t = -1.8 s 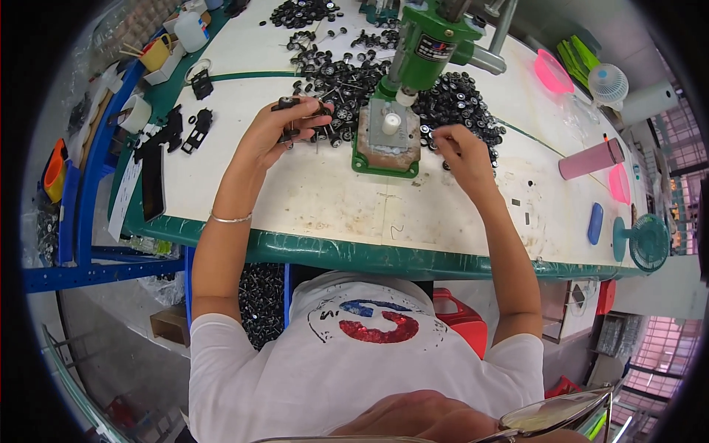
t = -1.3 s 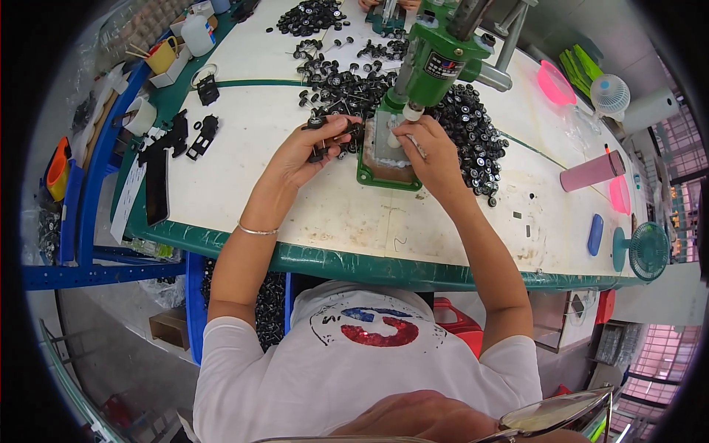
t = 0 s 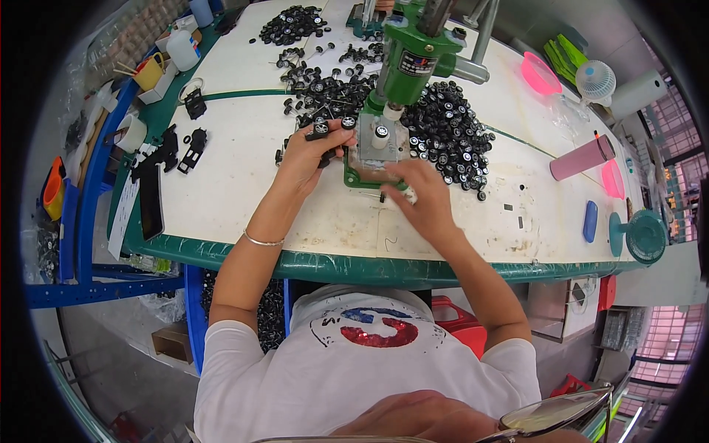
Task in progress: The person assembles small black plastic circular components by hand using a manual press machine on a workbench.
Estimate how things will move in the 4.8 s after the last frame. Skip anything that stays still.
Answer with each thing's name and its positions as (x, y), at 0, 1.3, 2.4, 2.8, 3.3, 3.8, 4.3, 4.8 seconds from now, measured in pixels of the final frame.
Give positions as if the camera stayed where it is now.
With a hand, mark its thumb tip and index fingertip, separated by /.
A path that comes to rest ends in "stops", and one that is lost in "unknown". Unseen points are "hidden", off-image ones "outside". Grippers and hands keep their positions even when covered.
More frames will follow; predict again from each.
metal press lever with red knob: (486, 28) (486, 28) (489, 30) (502, 35) (530, 50) (481, 46) (476, 49) (476, 49)
bunch of black wheels on axles: (328, 135) (338, 129) (365, 119) (364, 120) (364, 125) (337, 125) (363, 207) (338, 132)
left hand: (348, 135)/(346, 128) (359, 133)/(356, 125) (391, 124)/(387, 117) (389, 127)/(386, 120) (393, 132)/(391, 117) (363, 125)/(356, 121) (356, 205)/(366, 197) (357, 135)/(356, 131)
right hand: (387, 188)/(390, 168) (385, 131)/(380, 127) outside outside (592, 22)/(572, 46) outside (455, 156)/(454, 148) (435, 163)/(435, 158)

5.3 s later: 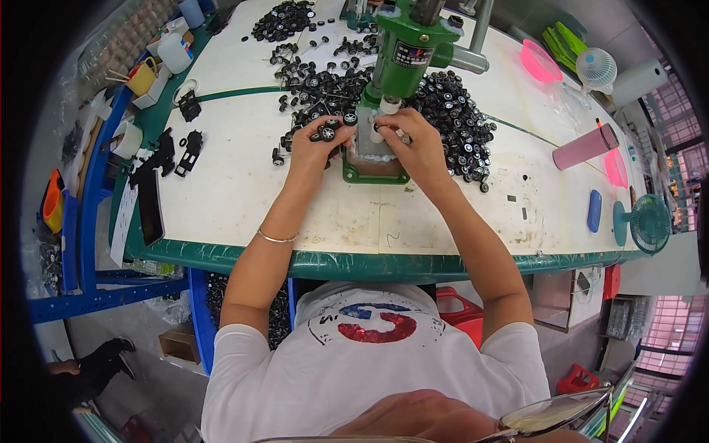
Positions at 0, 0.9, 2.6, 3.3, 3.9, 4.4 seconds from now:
metal press lever with red knob: (473, 38) (473, 38) (507, 19) (484, 23) stops
bunch of black wheels on axles: (331, 128) (360, 116) (364, 117) (180, 235) hidden hidden
left hand: (351, 131)/(348, 125) (383, 121)/(377, 111) (385, 124)/(381, 105) (198, 244)/(190, 219) (266, 174)/(264, 166) (313, 154)/(310, 143)
right hand: (385, 131)/(381, 120) (455, 93)/(451, 80) outside (522, 14)/(506, 10) (459, 175)/(459, 163) (447, 180)/(452, 175)

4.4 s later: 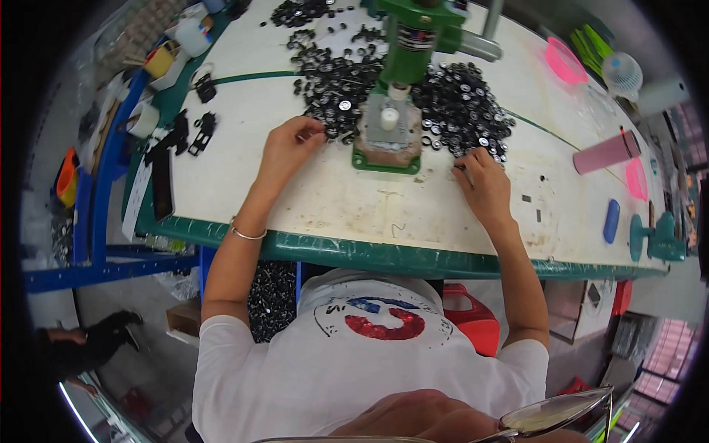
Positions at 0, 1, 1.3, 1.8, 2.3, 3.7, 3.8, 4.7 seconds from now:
metal press lever with red knob: (493, 16) (493, 16) (493, 16) outside outside outside outside outside
bunch of black wheels on axles: (311, 133) (335, 125) (368, 112) (384, 100) (384, 101) (330, 89) (318, 96) (293, 128)
small black wheel: (459, 166) (387, 112) (385, 114) (385, 114) (385, 114) hidden hidden hidden
left hand: (321, 138)/(318, 127) (336, 136)/(335, 130) (362, 121)/(362, 114) (394, 105)/(394, 98) (394, 106)/(394, 99) (350, 95)/(346, 89) (339, 100)/(334, 96) (293, 135)/(295, 126)
right hand: (458, 171)/(463, 167) (393, 107)/(397, 103) (405, 96)/(400, 93) outside unknown

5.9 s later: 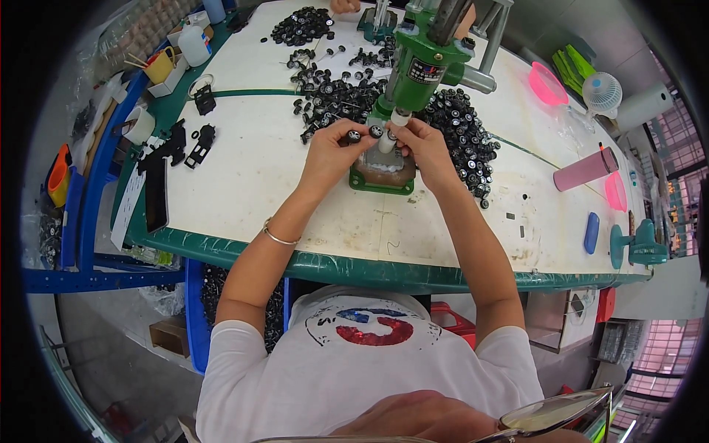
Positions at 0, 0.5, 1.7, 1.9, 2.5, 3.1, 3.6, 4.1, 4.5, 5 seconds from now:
metal press lever with red knob: (497, 33) (497, 33) (513, 45) (542, 62) (496, 32) (493, 51) stops
bunch of black wheels on axles: (362, 134) (374, 126) (377, 126) (374, 128) (335, 112) (295, 120) (332, 128) (345, 123) (362, 122) (373, 123)
small black wheel: hidden hidden hidden hidden hidden hidden (421, 147) (387, 136) stops
left hand: (372, 141)/(370, 136) (387, 133)/(385, 127) (396, 131)/(395, 124) (395, 133)/(394, 124) (349, 111)/(346, 104) (322, 122)/(316, 118) (350, 129)/(347, 123) (362, 130)/(362, 124) (381, 129)/(377, 124) (397, 129)/(396, 123)
right hand: (393, 129)/(391, 129) (404, 117)/(399, 114) outside/(563, 4) (592, 32)/(576, 55) outside (449, 158)/(451, 153) (432, 155)/(431, 145) (389, 142)/(390, 134) (389, 142)/(389, 131) (511, 58)/(494, 49)

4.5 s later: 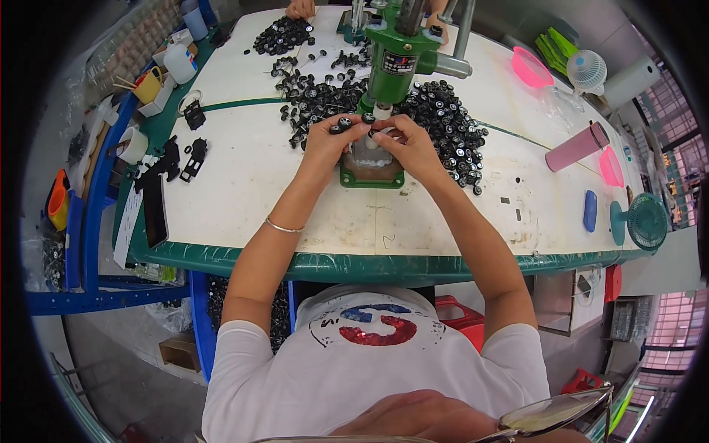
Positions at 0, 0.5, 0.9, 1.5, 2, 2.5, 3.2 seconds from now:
metal press lever with red knob: (466, 22) (466, 22) (472, 29) (514, 43) (506, 29) (466, 12) (467, 35)
bunch of black wheels on axles: (348, 123) (359, 123) (361, 123) (358, 127) (357, 127) (304, 120) (310, 154)
left hand: (367, 127)/(363, 123) (383, 126)/(381, 120) (382, 128)/(381, 121) (380, 131)/(379, 124) (379, 130)/(376, 116) (321, 119)/(313, 112) (323, 160)/(317, 149)
right hand: (377, 139)/(376, 129) (488, 45)/(471, 38) outside (550, 11)/(533, 35) outside/(529, 26) outside (413, 174)/(415, 161)

